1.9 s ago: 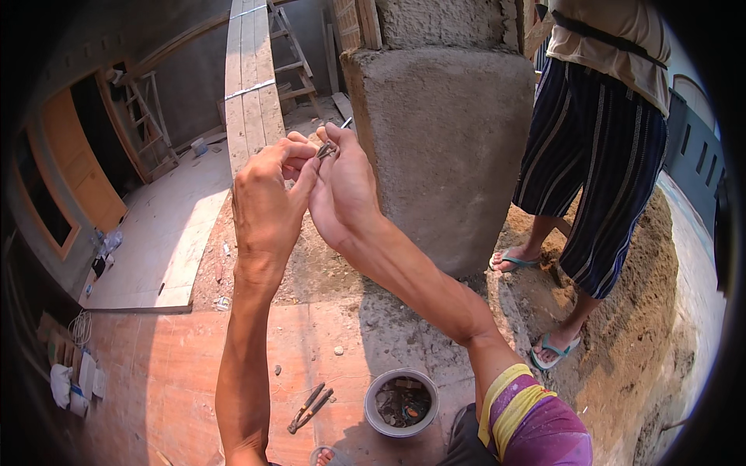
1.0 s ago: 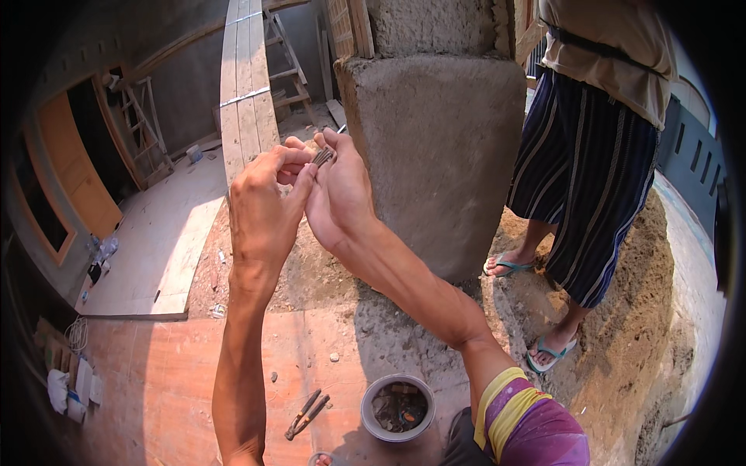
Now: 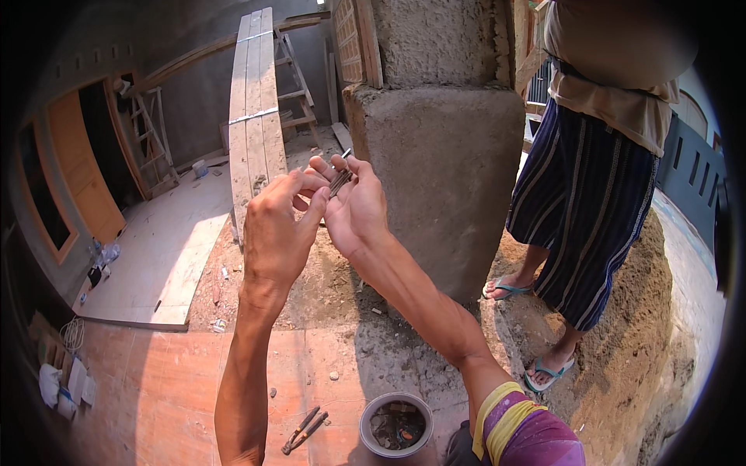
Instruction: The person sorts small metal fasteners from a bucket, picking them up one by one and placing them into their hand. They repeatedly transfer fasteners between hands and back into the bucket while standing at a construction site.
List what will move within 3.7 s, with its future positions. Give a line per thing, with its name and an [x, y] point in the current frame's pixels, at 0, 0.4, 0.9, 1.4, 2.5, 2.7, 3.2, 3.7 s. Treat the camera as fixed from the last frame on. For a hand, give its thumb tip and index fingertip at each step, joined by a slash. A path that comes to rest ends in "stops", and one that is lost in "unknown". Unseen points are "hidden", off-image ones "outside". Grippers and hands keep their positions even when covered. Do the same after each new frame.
bunch of small dark metal nails: [340, 181] [340, 179] [346, 170] [426, 139] hidden hidden [501, 133] [495, 131]
left hand: [325, 193]/[319, 186] [319, 191]/[317, 185] [323, 191]/[321, 185] [325, 194]/[322, 189] [329, 211]/[324, 207] [329, 214]/[324, 208] [329, 220]/[324, 215] [331, 224]/[325, 218]
right hand: [349, 159]/[335, 161] [357, 156]/[339, 154] [362, 148]/[344, 142] [460, 125]/[426, 112] unknown

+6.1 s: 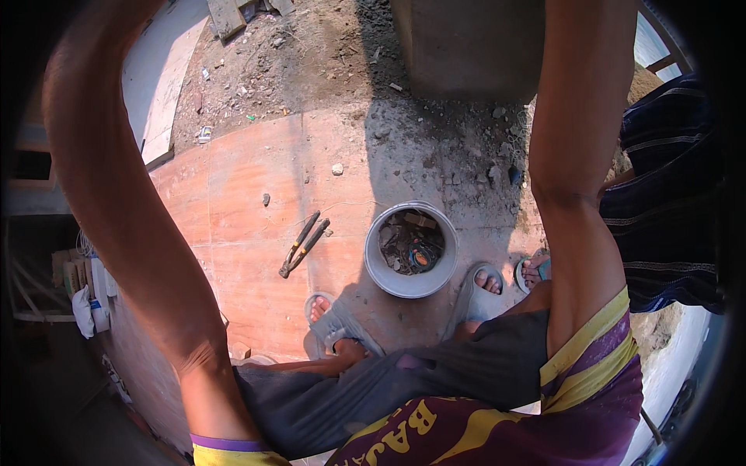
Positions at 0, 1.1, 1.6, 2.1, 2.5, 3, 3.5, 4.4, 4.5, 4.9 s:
left hand: [418, 144]/[401, 107] [357, 357]/[349, 351] [271, 104]/[281, 74] outside unknown

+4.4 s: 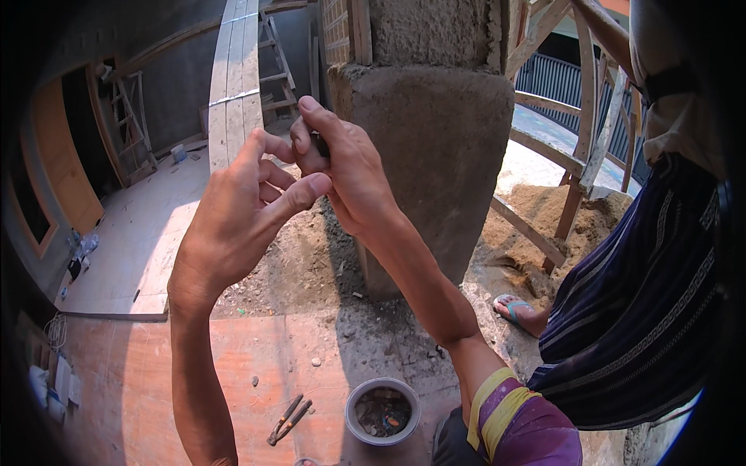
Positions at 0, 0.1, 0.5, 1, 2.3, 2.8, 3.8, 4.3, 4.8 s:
bunch of small dark metal nails: [321, 144] [318, 143] [325, 142] [325, 141] [329, 137] [332, 133] [414, 105] [396, 115] [403, 115]
left hand: [327, 180]/[290, 163] [324, 181]/[286, 163] [333, 186]/[293, 160] [331, 188]/[293, 158] [330, 186]/[299, 154] [331, 190]/[303, 151] [343, 243]/[325, 216] stops
right hand: [313, 98]/[302, 147] [310, 97]/[299, 147] [318, 96]/[304, 144] [316, 95]/[304, 143] [321, 93]/[305, 137] [326, 92]/[311, 133] [417, 79]/[403, 94] [398, 93]/[388, 105] [411, 93]/[399, 111]

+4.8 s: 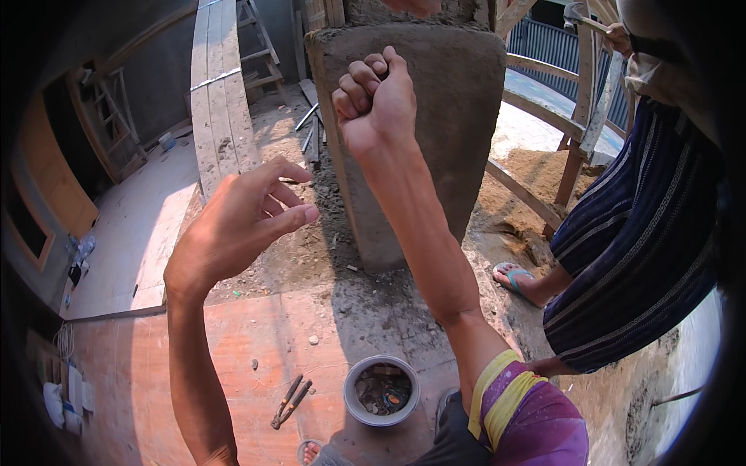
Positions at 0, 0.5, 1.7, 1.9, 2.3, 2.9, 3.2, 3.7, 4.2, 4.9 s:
bunch of small dark metal nails: [384, 73] [411, 79] [448, 79] [444, 82] hidden hidden hidden hidden hidden hidden
left hand: [318, 212]/[302, 181] [322, 214]/[305, 184] [320, 222]/[306, 194] [318, 222]/[304, 194] [320, 222]/[304, 195] [317, 225]/[303, 197] [322, 203]/[309, 177] [290, 136]/[296, 130] [272, 149]/[276, 141] [279, 162]/[286, 162]
right hand: [392, 50]/[379, 69] [461, 59]/[415, 35] [487, 68]/[452, 27] [483, 67]/[449, 27] [477, 63]/[446, 27] [482, 63]/[439, 27] [440, 43]/[400, 23] [264, 61]/[236, 93] [226, 104]/[219, 131] [219, 116]/[216, 137]

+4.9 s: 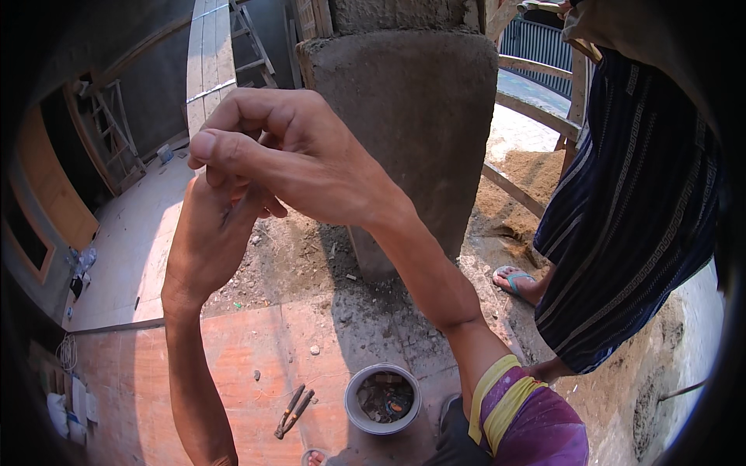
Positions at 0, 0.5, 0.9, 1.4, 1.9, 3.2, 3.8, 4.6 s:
left hand: [266, 180]/[273, 179] [268, 183]/[275, 183] [270, 184]/[277, 184] [268, 187]/[275, 185] [266, 187]/[273, 185] [264, 189]/[271, 185] [213, 190]/[208, 169] [128, 228]/[124, 205]
right hand: [199, 142]/[200, 160] [198, 149]/[205, 161] [200, 153]/[208, 164] [197, 160]/[207, 167] [191, 161]/[206, 168] [192, 165]/[209, 169] [166, 173]/[181, 167] [136, 245]/[152, 239]

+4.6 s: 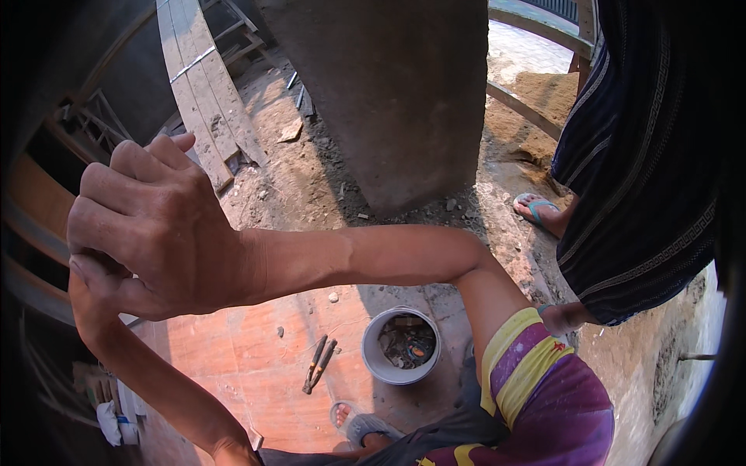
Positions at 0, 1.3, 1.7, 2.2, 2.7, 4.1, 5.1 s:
left hand: [109, 228]/[103, 206] [152, 220]/[148, 190] [170, 212]/[167, 178] [175, 217]/[169, 182] [173, 206]/[171, 171] [204, 197]/[187, 150] [175, 200]/[168, 170]
right hand: [94, 250]/[101, 240] [96, 257]/[95, 240] [100, 238]/[98, 226] [103, 235]/[97, 226] [106, 224]/[96, 218] [124, 202]/[111, 201] [114, 223]/[114, 215]

